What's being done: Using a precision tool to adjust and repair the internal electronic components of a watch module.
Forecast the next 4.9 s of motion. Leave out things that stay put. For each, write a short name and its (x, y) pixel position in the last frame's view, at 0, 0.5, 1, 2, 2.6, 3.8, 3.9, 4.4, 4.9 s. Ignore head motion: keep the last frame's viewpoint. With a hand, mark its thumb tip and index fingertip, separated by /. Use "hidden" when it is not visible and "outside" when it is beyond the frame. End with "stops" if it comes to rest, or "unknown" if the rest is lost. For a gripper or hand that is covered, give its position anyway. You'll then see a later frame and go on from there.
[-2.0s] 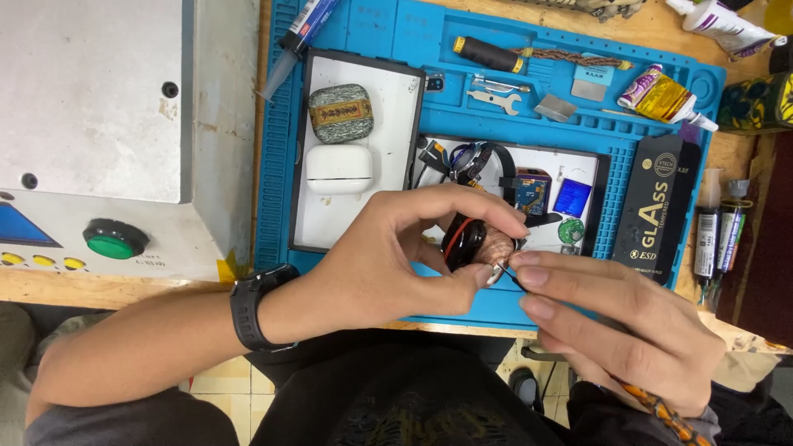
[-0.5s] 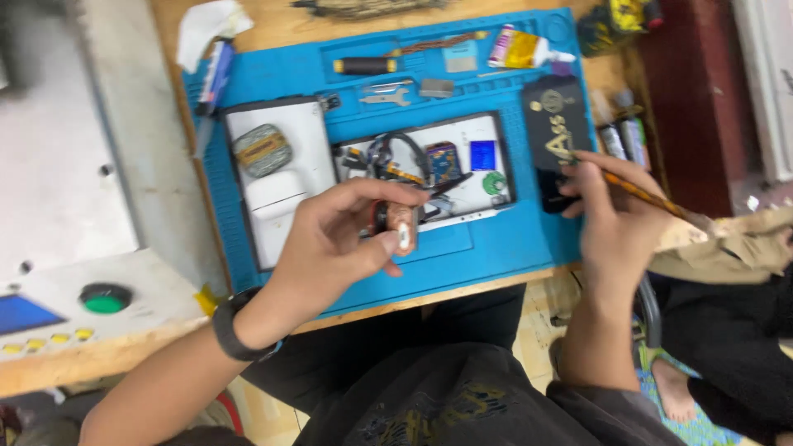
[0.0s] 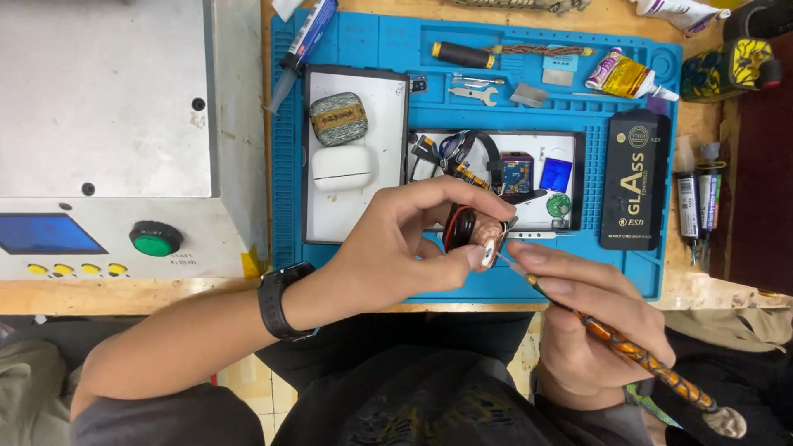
precision blade tool with orange patterned handle: (619, 344) (609, 344) (606, 339) (605, 335) (618, 330) (605, 337) (606, 336) (747, 266) (698, 238)
right hand: (558, 313)/(549, 284) (552, 312)/(545, 284) (547, 309)/(543, 283) (549, 304)/(542, 281) (551, 291)/(547, 278) (554, 309)/(542, 283) (553, 308)/(539, 281) (700, 220)/(687, 215) (653, 205)/(651, 194)

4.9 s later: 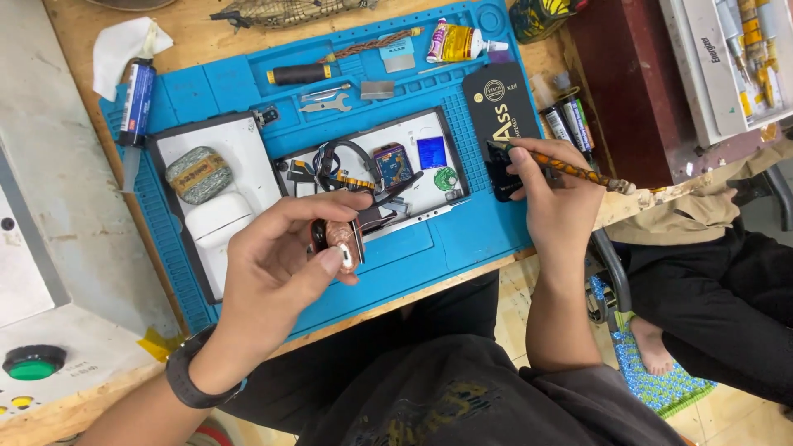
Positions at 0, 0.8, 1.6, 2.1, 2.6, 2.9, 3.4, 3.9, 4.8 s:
copper and black module with orange band: (337, 242) (318, 250) (309, 248) (315, 259) (328, 259) (329, 255) (328, 253) (328, 251) (332, 239)
precision blade tool with orange patterned handle: (564, 167) (461, 314) (446, 313) (410, 280) (405, 289) (402, 291) (407, 295) (410, 294) (409, 285)
left hand: (342, 252)/(351, 219) (329, 256)/(331, 225) (321, 258)/(324, 223) (333, 270)/(328, 236) (343, 276)/(335, 237) (345, 269)/(335, 224) (336, 271)/(329, 229) (335, 267)/(320, 222) (336, 258)/(324, 212)
right hand: (518, 151)/(513, 141) (414, 296)/(408, 271) (401, 295)/(394, 269) (369, 276)/(378, 238) (366, 261)/(373, 251) (366, 264)/(370, 251) (370, 275)/(370, 259) (376, 267)/(376, 257) (381, 269)/(367, 250)

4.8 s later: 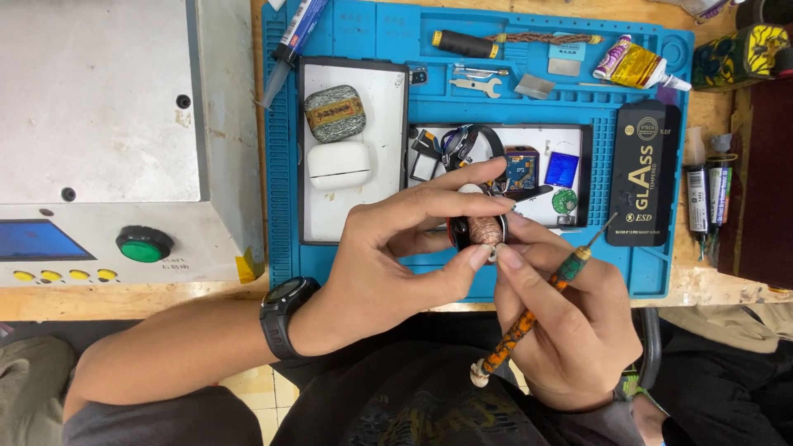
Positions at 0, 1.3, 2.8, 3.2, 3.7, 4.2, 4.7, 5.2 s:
copper and black module with orange band: (478, 230) (473, 230) (540, 218) (561, 238) (541, 237) (548, 238) (544, 243) (568, 282)
precision blade tool with orange patterned handle: (538, 305) (526, 309) (629, 296) (633, 305) (606, 293) (605, 291) (612, 295) (639, 323)
left hand: (486, 252)/(505, 203) (480, 254)/(494, 204) (541, 219)/(565, 154) (579, 272)/(604, 210) (567, 278)/(585, 214) (552, 293)/(587, 212) (572, 288)/(581, 217) (605, 353)/(605, 296)
right hand: (503, 275)/(507, 254) (492, 264)/(498, 251) (544, 253)/(590, 224) (554, 258)/(596, 248) (539, 246)/(564, 236) (546, 230)/(573, 233) (547, 250)/(569, 240) (555, 285)/(577, 297)

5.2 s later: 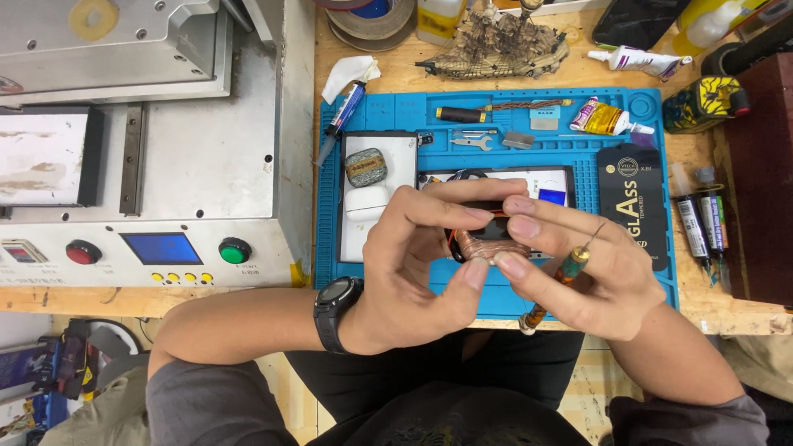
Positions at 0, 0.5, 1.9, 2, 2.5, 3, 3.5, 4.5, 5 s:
copper and black module with orange band: (487, 238) (488, 241) (474, 216) (484, 207) (517, 244) (522, 269) (528, 280) (555, 330) (552, 325)
precision blade tool with orange patterned handle: (560, 280) (566, 279) (546, 252) (563, 242) (687, 259) (682, 257) (673, 261) outside outside
left hand: (485, 259)/(478, 223) (492, 267)/(479, 224) (478, 231)/(469, 202) (476, 214)/(472, 192) (517, 248)/(517, 227) (521, 273)/(518, 251) (522, 282)/(524, 261) (544, 352)/(571, 307) (543, 349)/(566, 304)
right hand: (505, 260)/(509, 259) (516, 273)/(521, 256) (500, 247)/(497, 221) (495, 243)/(511, 206) (643, 219)/(635, 219) (643, 218)/(630, 221) (634, 228)/(628, 225) outside/(604, 407) (608, 424)/(591, 391)

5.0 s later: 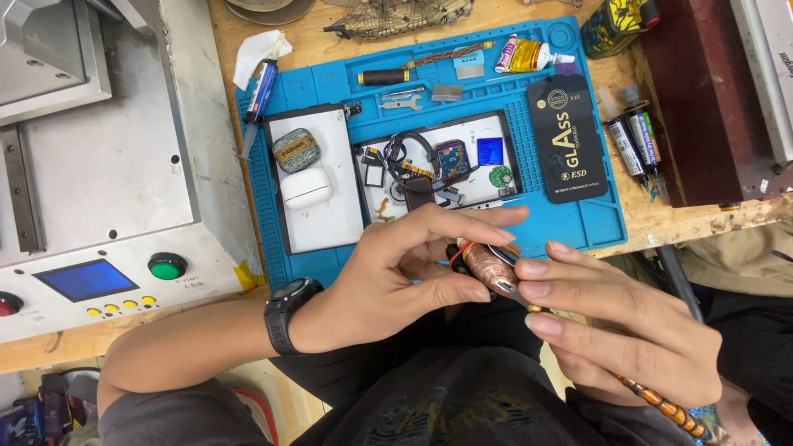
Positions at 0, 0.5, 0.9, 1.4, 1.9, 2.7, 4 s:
copper and black module with orange band: (488, 266) (485, 263) (481, 261) (473, 262) (467, 256) (470, 257) (477, 239)
precision blade tool with orange patterned handle: (617, 375) (614, 372) (609, 369) (595, 375) (594, 366) (595, 357) (635, 180)
left hand: (483, 292)/(499, 242) (481, 281)/(497, 235) (481, 278)/(502, 233) (478, 275)/(494, 243) (472, 274)/(485, 234) (469, 271)/(491, 229) (467, 250)/(483, 223)
right hand: (558, 350)/(538, 322) (543, 336)/(534, 317) (534, 334)/(528, 312) (528, 349)/(515, 313) (532, 335)/(511, 311) (526, 341)/(508, 306) (595, 153)/(587, 144)

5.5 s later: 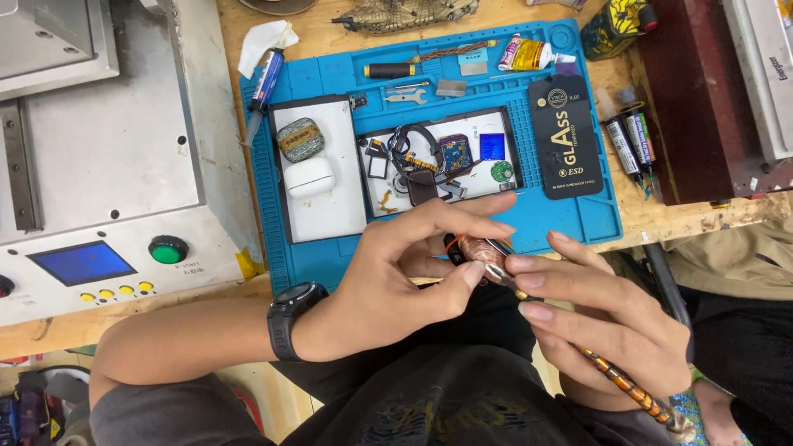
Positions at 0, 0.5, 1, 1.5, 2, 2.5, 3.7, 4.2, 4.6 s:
precision blade tool with orange patterned handle: (592, 358) (587, 359) (650, 355) (593, 332) (573, 345) (564, 341) (560, 338) (560, 335) (552, 326)
left hand: (485, 266)/(501, 240) (479, 269)/(499, 240) (483, 266)/(503, 232) (485, 277)/(500, 233) (483, 279)/(493, 237) (484, 279)/(493, 241) (488, 293)/(480, 266) (486, 293)/(478, 266) (483, 279)/(476, 257)
right hand: (540, 339)/(532, 315) (525, 330)/(525, 312) (685, 403)/(617, 303) (549, 308)/(550, 248) (503, 291)/(512, 271) (501, 284)/(507, 278) (499, 288)/(499, 293) (497, 291)/(505, 292) (488, 278)/(498, 285)

